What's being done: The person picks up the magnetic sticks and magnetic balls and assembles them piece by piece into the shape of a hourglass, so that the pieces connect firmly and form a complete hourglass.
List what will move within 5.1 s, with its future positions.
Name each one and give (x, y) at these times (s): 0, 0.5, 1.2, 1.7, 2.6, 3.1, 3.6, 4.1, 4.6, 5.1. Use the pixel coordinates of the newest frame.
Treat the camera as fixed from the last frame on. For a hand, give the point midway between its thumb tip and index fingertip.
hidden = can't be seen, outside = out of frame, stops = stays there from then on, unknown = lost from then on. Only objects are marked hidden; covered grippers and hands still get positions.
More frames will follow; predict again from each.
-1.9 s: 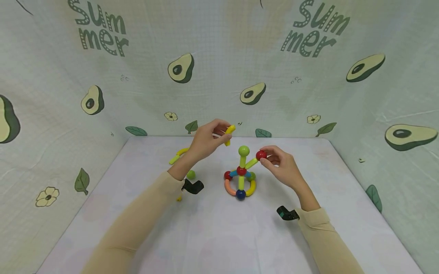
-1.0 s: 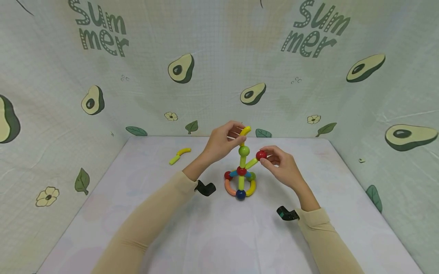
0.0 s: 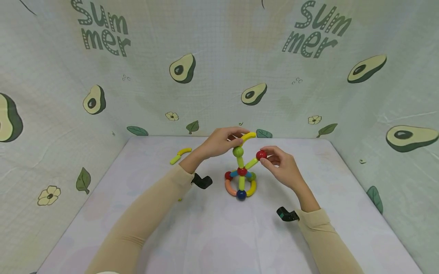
yellow curved magnetic stick: (246, 136) (244, 140) (244, 144) (247, 145) stops
left hand: (249, 138) (246, 140) (245, 145) (247, 145) (244, 152) (245, 151) (244, 151) (234, 149) (198, 158) (177, 156)

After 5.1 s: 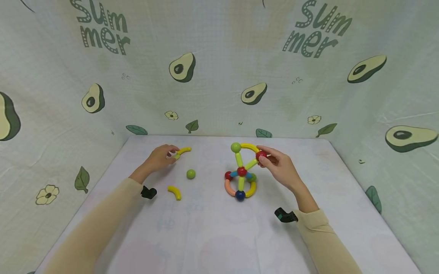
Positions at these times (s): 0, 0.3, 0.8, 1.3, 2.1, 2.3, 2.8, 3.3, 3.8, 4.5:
light green straight magnetic stick: (176, 158) (175, 158) (174, 159) (175, 158) (217, 161) (227, 163) (241, 162) stops
left hand: (176, 155) (176, 157) (173, 159) (176, 157) (219, 162) (230, 164) (245, 163) stops

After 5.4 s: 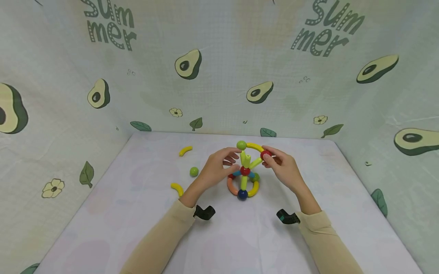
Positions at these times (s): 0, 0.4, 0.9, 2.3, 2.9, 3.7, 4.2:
green magnetic ball: (194, 172) (194, 172) (194, 172) (216, 156) (239, 149) (250, 152) (250, 152)
left hand: (242, 161) (223, 164) (202, 170) (217, 159) (242, 151) (253, 154) (251, 155)

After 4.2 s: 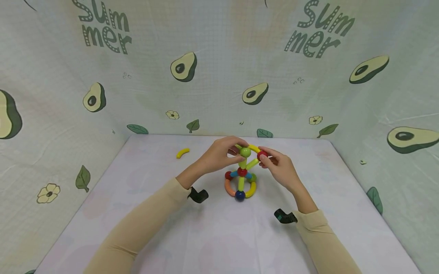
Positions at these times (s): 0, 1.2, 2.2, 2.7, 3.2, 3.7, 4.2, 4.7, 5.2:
yellow curved magnetic stick: (176, 191) (176, 191) (177, 190) (186, 177) (209, 154) (226, 138) (237, 135) (242, 136) (238, 138)
left hand: (248, 155) (189, 175) (177, 194) (186, 181) (210, 156) (229, 139) (240, 135) stops

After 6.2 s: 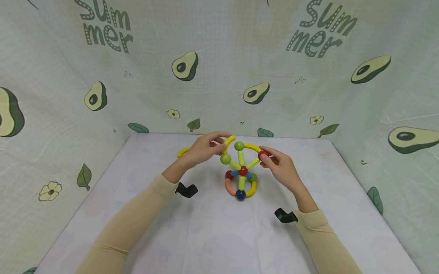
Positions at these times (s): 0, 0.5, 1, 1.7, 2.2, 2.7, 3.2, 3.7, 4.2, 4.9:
yellow curved magnetic stick: (252, 146) (253, 146) (253, 146) (255, 148) (256, 149) (256, 150) (261, 154) (263, 156) stops
yellow curved magnetic stick: (227, 142) (228, 145) (228, 148) (229, 148) (229, 147) (231, 147) (235, 147) stops
left hand: (230, 142) (230, 145) (229, 147) (230, 149) (231, 150) (233, 149) (235, 148) (237, 149) (236, 148) (194, 148)
right hand: (262, 152) (263, 152) (263, 152) (262, 153) (265, 150) (257, 147) (250, 148) stops

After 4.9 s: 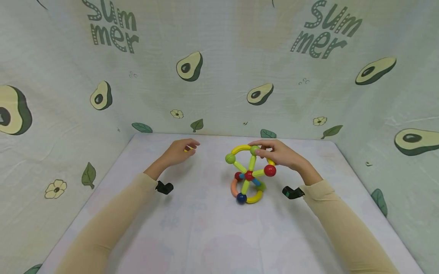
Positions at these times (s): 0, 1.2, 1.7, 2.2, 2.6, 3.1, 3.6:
yellow curved magnetic stick: (187, 150) (194, 153) (214, 164) (223, 164) (226, 165) (229, 166) (231, 166)
left hand: (197, 149) (194, 153) (217, 162) (227, 163) (232, 164) (236, 163) (239, 162)
right hand: (254, 151) (258, 152) (259, 152) (259, 152) (259, 152) (270, 161) (271, 166)

